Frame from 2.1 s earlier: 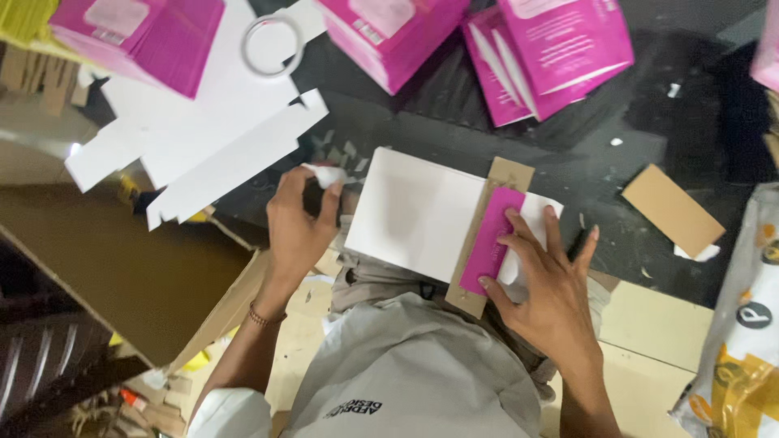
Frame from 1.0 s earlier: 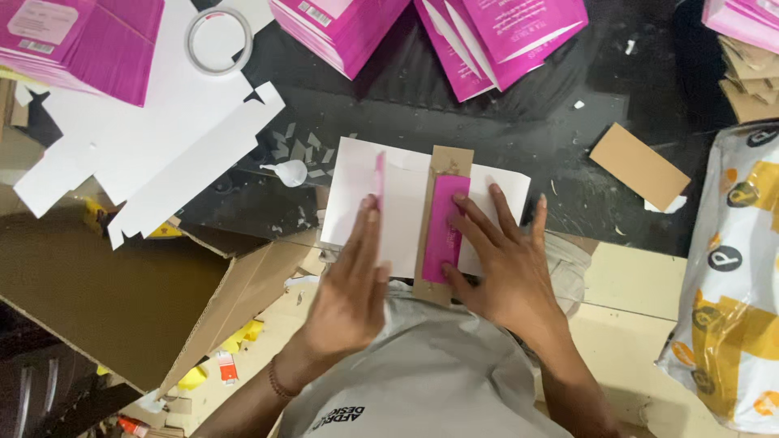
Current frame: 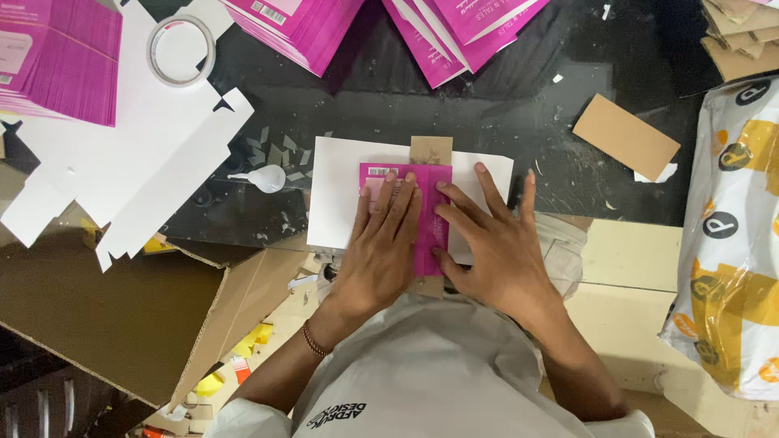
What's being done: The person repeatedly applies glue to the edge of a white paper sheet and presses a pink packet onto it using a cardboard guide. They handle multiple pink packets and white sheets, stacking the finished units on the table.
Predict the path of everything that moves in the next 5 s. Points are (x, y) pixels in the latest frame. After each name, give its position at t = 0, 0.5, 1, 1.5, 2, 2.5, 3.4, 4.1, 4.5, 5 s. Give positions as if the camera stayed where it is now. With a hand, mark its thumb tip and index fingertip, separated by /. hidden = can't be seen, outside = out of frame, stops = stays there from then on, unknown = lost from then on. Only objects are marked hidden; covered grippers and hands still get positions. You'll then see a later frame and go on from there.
long brown cardboard strip: (428, 217) (428, 217) (428, 217) (428, 217) (428, 217) (428, 217) (428, 217) (425, 220) (447, 240) (451, 248)
pink printed sleeve with white inside: (405, 219) (405, 219) (405, 219) (405, 219) (405, 219) (405, 219) hidden (404, 225) (427, 236) (448, 236)
left hand: (415, 238)/(422, 191) (418, 220)/(422, 179) (401, 238)/(419, 217) (403, 207)/(420, 188) (402, 277)/(416, 255) (405, 276)/(417, 256) (399, 186)/(417, 168) (394, 290)/(362, 222) (396, 301)/(381, 232) (398, 297)/(388, 254)
right hand: (441, 251)/(438, 213) (440, 249)/(437, 212) (438, 248)/(438, 209) (437, 250)/(437, 200) (435, 250)/(436, 210) (434, 251)/(435, 206) (435, 255)/(431, 213) (431, 280)/(420, 296) (449, 329)/(438, 342) (535, 238)/(521, 235)

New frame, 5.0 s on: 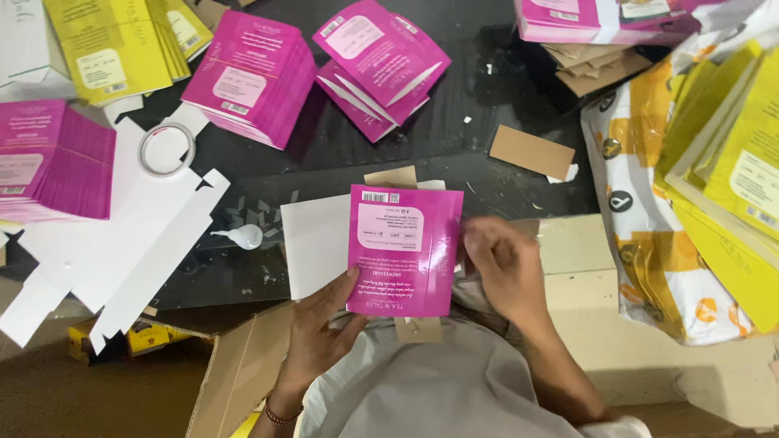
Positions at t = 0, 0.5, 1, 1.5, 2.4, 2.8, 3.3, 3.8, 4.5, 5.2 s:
long brown cardboard strip: (404, 255) (411, 269) (414, 254) (437, 255) (384, 228) (379, 229) (385, 231) (406, 233) (424, 232) (419, 218)
pink printed sleeve with white inside: (404, 251) (401, 254) (394, 193) (353, 54) (358, 64) stops
pink printed sleeve with white inside: (365, 240) (365, 240) (365, 240) (365, 240) (365, 240) (394, 248) (378, 240) (374, 238) (379, 239) (372, 232)
left hand: (372, 314)/(353, 271) (371, 313)/(353, 272) (375, 257)/(350, 214) (369, 111)/(325, 66) (369, 222)/(370, 223) (365, 225)/(365, 224) (366, 219)/(369, 217) (395, 231)/(391, 205) (401, 228)/(402, 213) (265, 235)/(250, 220)
right hand: (468, 233)/(459, 235) (473, 214)/(463, 231) (425, 307)/(427, 322) (460, 314)/(462, 335) (475, 317)/(468, 315) (463, 303)/(466, 303) (456, 266)/(455, 200) (418, 240)/(433, 192) (428, 241)/(422, 205) (416, 238)/(420, 232)

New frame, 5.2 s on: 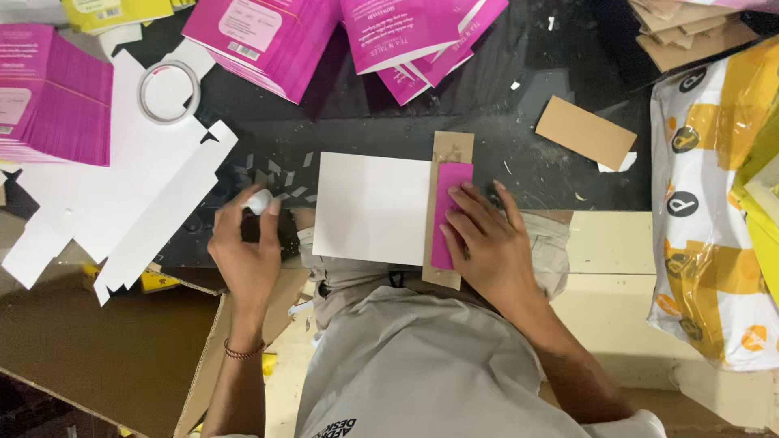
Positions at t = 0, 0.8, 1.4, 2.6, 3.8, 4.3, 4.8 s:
small white glue bottle: (258, 202) (380, 244) (387, 243) (392, 167) (283, 162) stops
pink printed sleeve with white inside: (393, 211) (393, 211) (393, 211) (393, 211) (388, 247) (432, 233) (426, 232)
left hand: (274, 203)/(258, 185) (402, 241)/(398, 231) (407, 242)/(404, 233) (415, 163)/(409, 149) (327, 264)/(302, 302) (473, 303)/(438, 209) (429, 252)/(446, 213)
right hand: (441, 222)/(446, 215) (446, 247)/(447, 213) (447, 247)/(450, 214) (445, 239)/(448, 209) (445, 282)/(452, 254) (456, 256)/(453, 232) (460, 255)/(459, 226)

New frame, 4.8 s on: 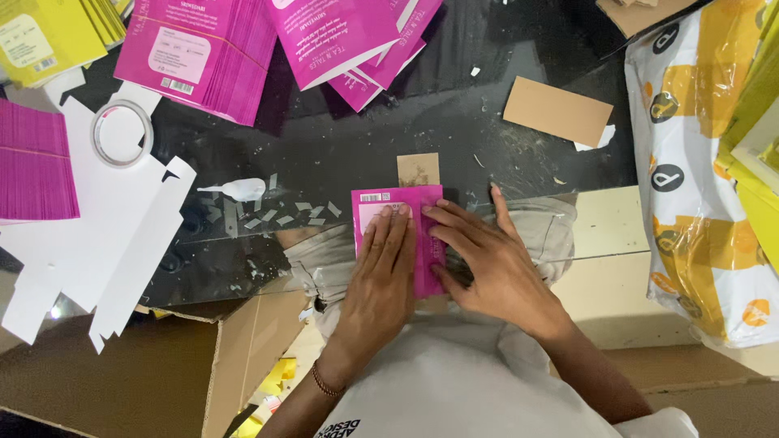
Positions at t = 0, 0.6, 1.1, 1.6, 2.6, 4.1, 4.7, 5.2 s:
long brown cardboard strip: (424, 234) (424, 234) (424, 234) (424, 234) (422, 232) (478, 245) (493, 239) (499, 243)
pink printed sleeve with white inside: (399, 242) (399, 244) (399, 244) (399, 244) (401, 247) outside stops
left hand: (405, 262)/(416, 221) (411, 255)/(416, 217) (411, 271)/(418, 241) (405, 319)/(421, 290) (396, 220)/(370, 180) outside outside (559, 19)/outside
right hand: (435, 262)/(429, 234) (434, 263)/(430, 234) (437, 266)/(428, 227) (433, 268)/(428, 234) (444, 315)/(443, 320) (510, 327)/(512, 340) (524, 319)/(529, 334) (529, 323)/(531, 340)

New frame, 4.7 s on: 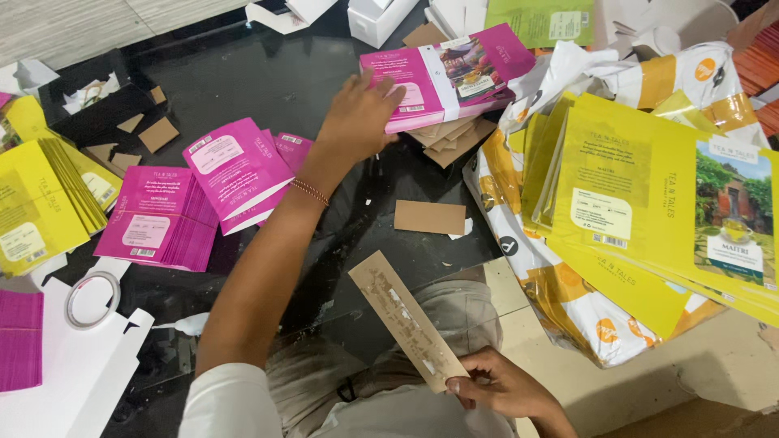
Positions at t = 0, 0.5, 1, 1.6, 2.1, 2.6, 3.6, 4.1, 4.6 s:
long brown cardboard strip: (408, 321) (411, 324) (405, 328) (406, 321) (410, 332) (417, 323) (325, 324) (322, 329) (339, 314)
pink printed sleeve with white inside: (444, 72) (424, 90) (417, 93) (390, 110) (327, 142) (344, 310) (331, 326) (326, 336) (317, 328)
banded stack of flat pink sleeves: (444, 82) (427, 100) (420, 104) (411, 124) stops
left hand: (395, 141)/(401, 86) (402, 165)/(388, 117) (398, 168)/(386, 141) (354, 167)/(353, 160) (281, 207)/(278, 204) (248, 293)/(254, 303) (328, 334)/(329, 308) (324, 333)/(309, 297) (341, 318)/(326, 282)
right hand: (446, 385)/(457, 401) (449, 388)/(458, 405) (444, 392)/(454, 407) (441, 382)/(450, 399) (455, 396)/(459, 409) (468, 380)/(485, 409) (433, 388)/(430, 394) (404, 344)/(393, 289) (370, 331)/(361, 289)

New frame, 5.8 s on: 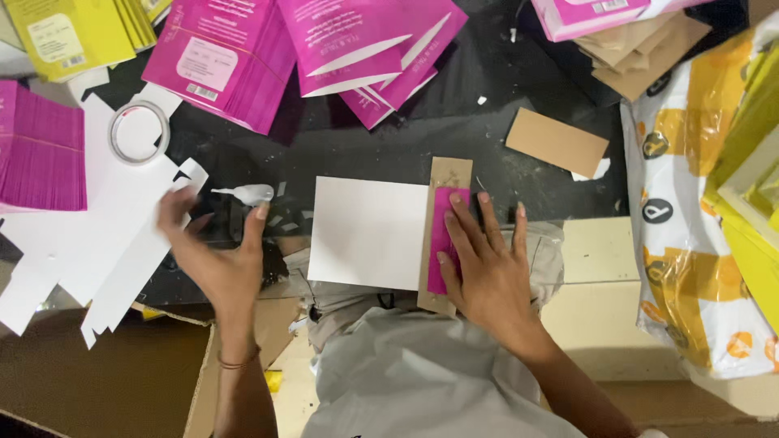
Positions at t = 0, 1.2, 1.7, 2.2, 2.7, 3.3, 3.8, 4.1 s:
small white glue bottle: (252, 193) (375, 264) (379, 264) (377, 260) (381, 214) (330, 176) (250, 217) (251, 216)
pink printed sleeve with white inside: (389, 236) (389, 236) (389, 236) (389, 236) (389, 236) (389, 236) (389, 236) (375, 259)
left hand: (266, 206)/(175, 189) (400, 262)/(395, 255) (404, 264)/(399, 257) (405, 262)/(396, 254) (406, 211)/(395, 204) (332, 180)/(331, 154) (255, 233)/(215, 206) (305, 303)/(287, 339)
right hand: (441, 251)/(444, 215) (451, 270)/(442, 230) (450, 269)/(445, 222) (445, 270)/(451, 222) (448, 271)/(450, 222) (446, 271)/(448, 221) (422, 300)/(416, 258) (427, 301)/(418, 260)

